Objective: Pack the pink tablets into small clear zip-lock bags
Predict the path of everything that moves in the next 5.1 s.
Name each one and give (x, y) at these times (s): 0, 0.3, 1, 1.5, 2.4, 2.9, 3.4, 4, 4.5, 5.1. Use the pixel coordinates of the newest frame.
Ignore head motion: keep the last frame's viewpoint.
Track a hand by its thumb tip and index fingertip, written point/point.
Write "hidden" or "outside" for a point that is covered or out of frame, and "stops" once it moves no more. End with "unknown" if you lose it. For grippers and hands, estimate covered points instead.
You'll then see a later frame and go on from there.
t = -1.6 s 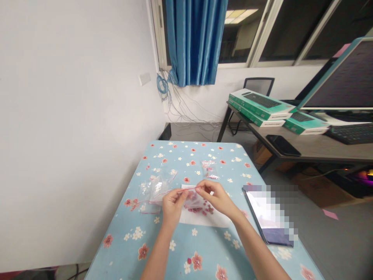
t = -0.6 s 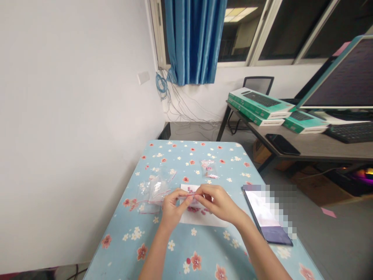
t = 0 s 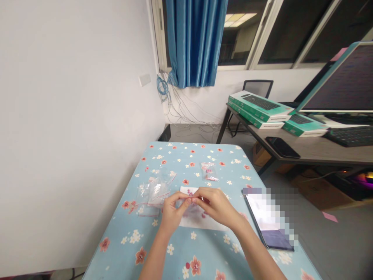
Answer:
small clear zip-lock bag: (192, 206) (193, 206) (193, 200) (192, 205) (197, 178) (210, 169) (208, 169) (206, 169) stops
left hand: (191, 198)/(192, 201) (190, 197)/(193, 197) (185, 193)/(192, 195) (189, 197)/(191, 201) (170, 188)/(169, 178) (164, 186)/(167, 184) (163, 186)/(168, 185) (158, 186)/(163, 183) stops
right hand: (192, 199)/(194, 204) (195, 196)/(197, 203) (201, 193)/(204, 202) (194, 196)/(191, 202) (207, 178)/(206, 184) (216, 165)/(215, 171) (215, 168)/(215, 164) (199, 172)/(197, 169) (179, 178)/(174, 175) (203, 166)/(200, 162)

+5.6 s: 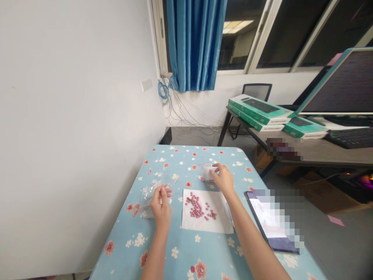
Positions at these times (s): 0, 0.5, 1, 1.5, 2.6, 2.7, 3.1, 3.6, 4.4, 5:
small clear zip-lock bag: (170, 184) (170, 184) (170, 184) (170, 183) (182, 197) (182, 197) (186, 197) (186, 197) (189, 199) (190, 199)
left hand: (164, 189)/(166, 186) (164, 188)/(167, 187) (164, 188)/(167, 187) (163, 189)/(167, 187) (193, 201)/(178, 182) (191, 201)/(179, 183) (192, 202)/(183, 186) (189, 201)/(186, 189) (191, 204)/(189, 190) (192, 205)/(188, 188)
right hand: (212, 170)/(212, 167) (212, 171)/(211, 168) (200, 173)/(197, 168) (177, 180)/(175, 179) (186, 190)/(189, 198) (186, 191)/(190, 199) (189, 191)/(191, 198) (208, 207)/(204, 207) (203, 203)/(204, 206) (203, 193)/(202, 195)

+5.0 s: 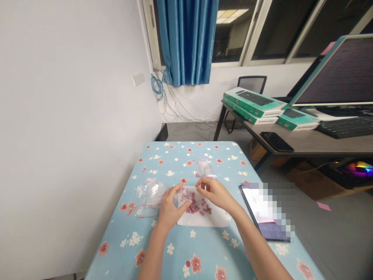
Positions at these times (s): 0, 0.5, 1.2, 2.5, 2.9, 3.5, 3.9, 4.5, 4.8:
left hand: (187, 201)/(183, 184) (186, 198)/(180, 183) (188, 201)/(184, 185) (182, 194)/(177, 181) (181, 193)/(177, 181) (181, 196)/(182, 183) stops
right hand: (198, 188)/(197, 190) (197, 202)/(198, 202) (198, 192)/(198, 194) (198, 200)/(195, 200) (197, 201)/(196, 201) (187, 194)/(187, 195) (192, 189)/(191, 187) (205, 199)/(206, 200) (205, 198)/(205, 200)

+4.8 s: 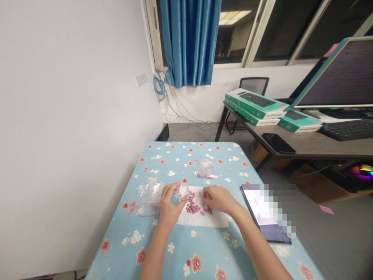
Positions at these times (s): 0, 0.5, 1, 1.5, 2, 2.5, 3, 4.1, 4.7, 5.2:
right hand: (206, 199)/(206, 200) (197, 190)/(198, 192) (188, 195)/(186, 192) (212, 198)/(210, 198) (208, 205)/(206, 203) (202, 189)/(202, 192) (189, 196)/(187, 196) (215, 214)/(208, 209) (212, 213)/(207, 208) (208, 206)/(206, 205)

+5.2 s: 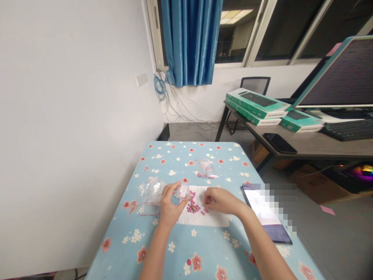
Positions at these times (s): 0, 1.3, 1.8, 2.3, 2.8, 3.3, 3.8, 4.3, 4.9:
small clear zip-lock bag: (182, 191) (183, 193) (187, 197) (188, 198) (187, 199) (187, 202) (188, 199) (189, 196) (189, 202)
left hand: (187, 195)/(181, 182) (187, 195)/(180, 183) (180, 189)/(179, 191) (179, 191)/(177, 191) (182, 193)/(168, 194) (186, 195)/(172, 193) (183, 191)/(177, 183) (186, 195)/(180, 188) (188, 196)/(176, 196)
right hand: (209, 206)/(206, 205) (190, 194)/(191, 197) (197, 187)/(197, 190) (195, 189)/(196, 196) (191, 191)/(193, 199) (187, 194)/(190, 202) (192, 190)/(195, 198) (193, 190)/(191, 193) (189, 195)/(191, 201)

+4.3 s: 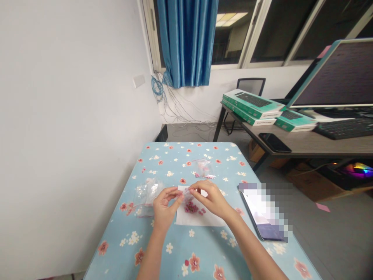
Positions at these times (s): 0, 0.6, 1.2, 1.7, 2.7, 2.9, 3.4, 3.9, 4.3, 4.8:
small clear zip-lock bag: (186, 197) (186, 203) (186, 198) (186, 201) (186, 196) (188, 199) (197, 168) stops
small clear zip-lock bag: hidden hidden hidden hidden hidden hidden (151, 192) (151, 192) (157, 195) (159, 193)
left hand: (183, 196)/(178, 189) (185, 197)/(174, 197) (182, 193)/(170, 188) (184, 196)/(172, 192) (179, 191)/(174, 178) (173, 189)/(169, 176) (175, 188)/(175, 186) (177, 189)/(177, 186) (153, 191)/(152, 186) (154, 198)/(156, 193)
right hand: (190, 191)/(189, 193) (186, 195)/(188, 202) (191, 191)/(191, 195) (188, 194)/(187, 197) (189, 192)/(188, 193) (190, 190)/(191, 197) (201, 164)/(200, 167) (202, 162)/(205, 154) (169, 195)/(167, 188) (168, 192)/(165, 192)

